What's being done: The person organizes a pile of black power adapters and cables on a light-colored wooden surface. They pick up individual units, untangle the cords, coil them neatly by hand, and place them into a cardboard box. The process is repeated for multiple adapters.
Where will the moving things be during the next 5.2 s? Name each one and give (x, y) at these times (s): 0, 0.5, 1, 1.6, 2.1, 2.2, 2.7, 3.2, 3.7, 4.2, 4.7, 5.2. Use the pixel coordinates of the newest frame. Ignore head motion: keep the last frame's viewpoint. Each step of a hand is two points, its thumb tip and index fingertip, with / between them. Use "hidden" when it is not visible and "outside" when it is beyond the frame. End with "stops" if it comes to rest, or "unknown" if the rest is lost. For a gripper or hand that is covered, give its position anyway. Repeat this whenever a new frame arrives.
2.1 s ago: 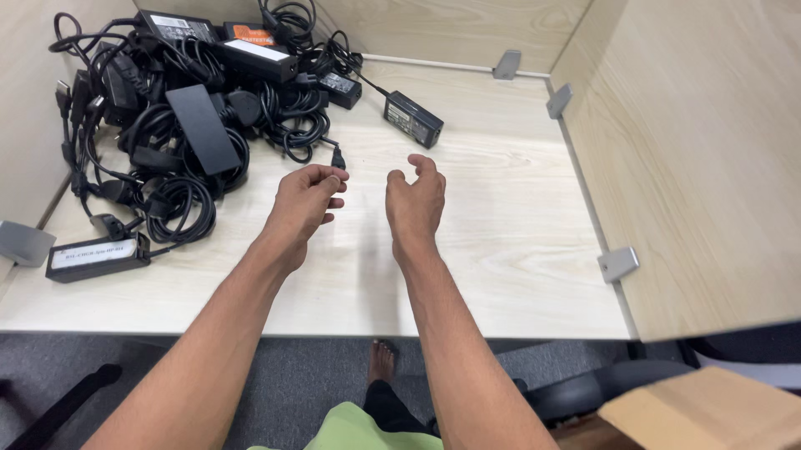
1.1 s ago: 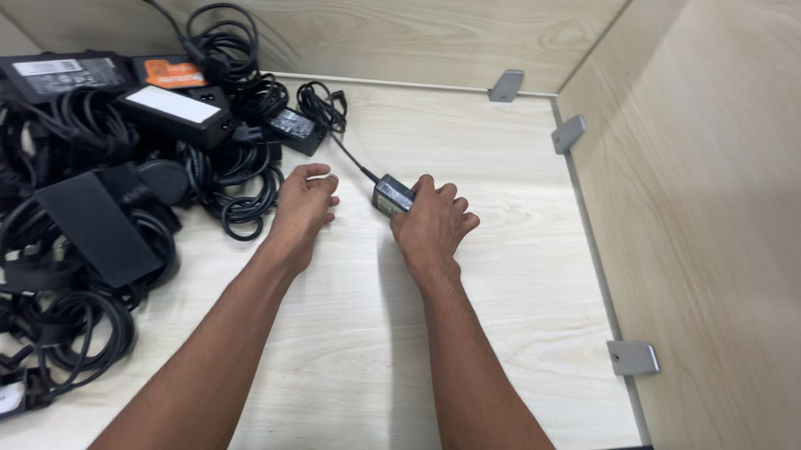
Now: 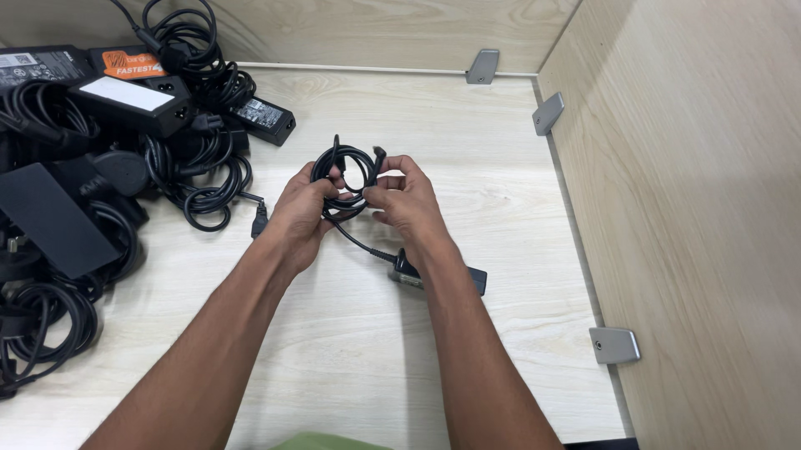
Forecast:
black power adapter with cord: (436, 275) (441, 279) (447, 283) (450, 286) (443, 280) (442, 280) (451, 285) (451, 286) (450, 285) (443, 277) stops
left hand: (338, 192)/(340, 177) (332, 192)/(338, 175) (331, 195)/(341, 171) (327, 208)/(339, 191) (326, 204)/(330, 194) (322, 199)/(328, 190) (328, 167)/(336, 167) (336, 165)/(344, 163) (335, 169)/(343, 166) (322, 176)/(328, 173) (336, 190)/(334, 176) (356, 199)/(344, 173)
right hand: (363, 192)/(373, 173) (371, 174)/(382, 151) (353, 198)/(351, 190) (373, 180)/(346, 184) (410, 159)/(402, 147) (380, 163)/(378, 160) (347, 187)/(360, 191) (348, 203)/(347, 182) (370, 204)/(362, 187) (350, 206)/(351, 177) (346, 203)/(355, 186) (356, 198)/(359, 191)

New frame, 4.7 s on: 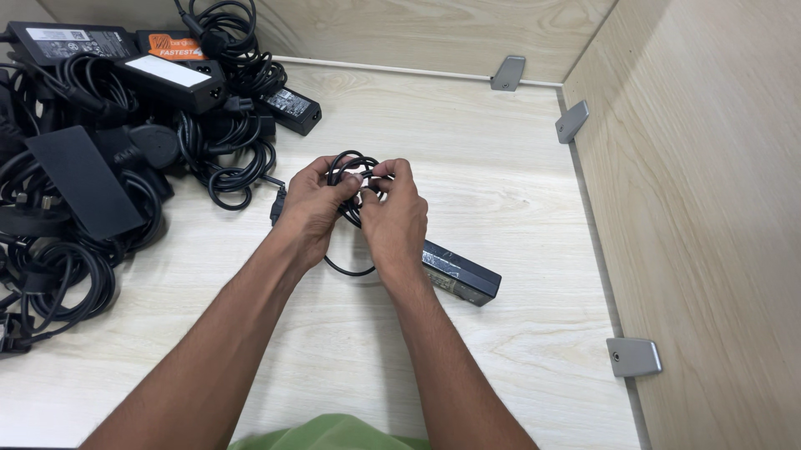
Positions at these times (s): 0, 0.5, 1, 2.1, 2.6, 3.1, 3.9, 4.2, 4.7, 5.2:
black power adapter with cord: (456, 274) (455, 273) (456, 275) (469, 276) (443, 266) (443, 265) (452, 273) (451, 271) (447, 267) (389, 239)
left hand: (359, 179)/(358, 166) (378, 187)/(367, 163) (338, 150)/(371, 164) (265, 151)/(252, 128) (395, 172)/(387, 164) (335, 139)/(344, 151) (284, 109)/(314, 112) (269, 118)/(271, 125) (389, 221)/(377, 252) (337, 135)/(353, 130)
right hand: (367, 192)/(377, 177) (377, 189)/(381, 182) (378, 170)/(376, 172) (415, 155)/(415, 158) (412, 158)/(408, 144) (413, 157)/(398, 170) (374, 226)/(393, 237) (481, 113)/(457, 119) (476, 145)/(475, 130) (513, 190)/(518, 189)

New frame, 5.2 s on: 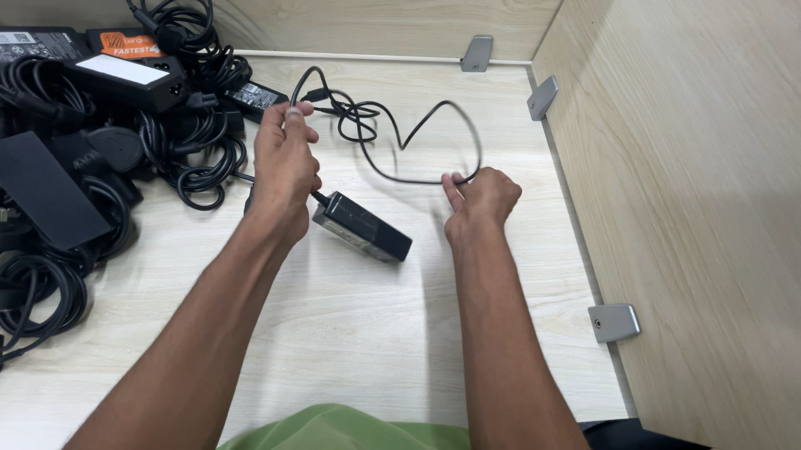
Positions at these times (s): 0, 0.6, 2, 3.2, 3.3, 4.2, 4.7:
black power adapter with cord: (363, 229) (307, 195) (304, 234) (301, 222) (301, 223) (308, 225) (312, 232)
left hand: (302, 125)/(319, 119) (265, 47)/(285, 67) (272, 75)/(280, 97) (289, 86)/(310, 95) (296, 90)/(320, 101) (334, 100)/(351, 117) (316, 95)/(337, 109)
right hand: (483, 174)/(489, 173) (334, 107)/(319, 131) (354, 98)/(357, 140) (417, 102)/(403, 123) (416, 105)/(404, 109) (376, 129)/(383, 108) (356, 123)/(368, 109)

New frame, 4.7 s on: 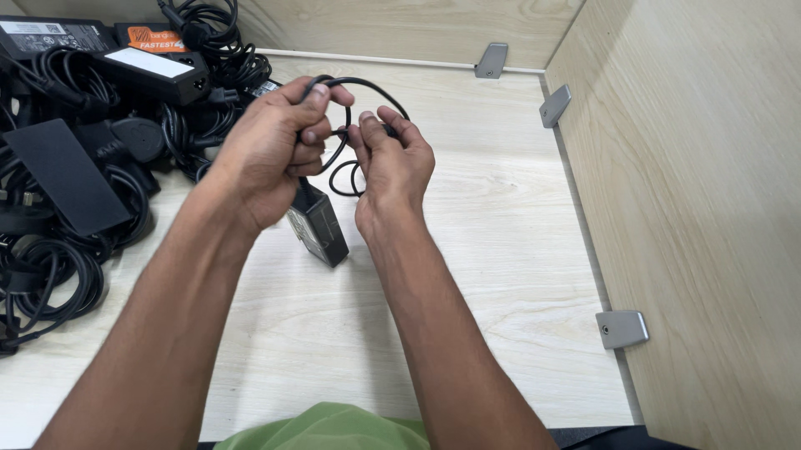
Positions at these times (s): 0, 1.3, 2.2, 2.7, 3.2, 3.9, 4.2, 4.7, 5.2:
black power adapter with cord: (317, 225) (287, 214) (279, 204) (274, 211) (320, 231) (327, 242) (312, 235) (283, 208) (331, 243)
left hand: (324, 90)/(344, 105) (262, 74)/(285, 93) (232, 65)/(244, 34) (255, 79)/(254, 53) (345, 106)/(381, 131) (318, 105)/(359, 94) (298, 108)/(293, 69) (276, 101)/(233, 51) (335, 116)/(361, 140)
right hand: (362, 119)/(373, 106) (428, 133)/(413, 108) (337, 236)/(340, 232) (296, 158)/(291, 155) (356, 89)/(371, 87) (341, 129)/(343, 135) (335, 187)/(336, 190) (311, 148)/(308, 144) (378, 108)/(400, 120)

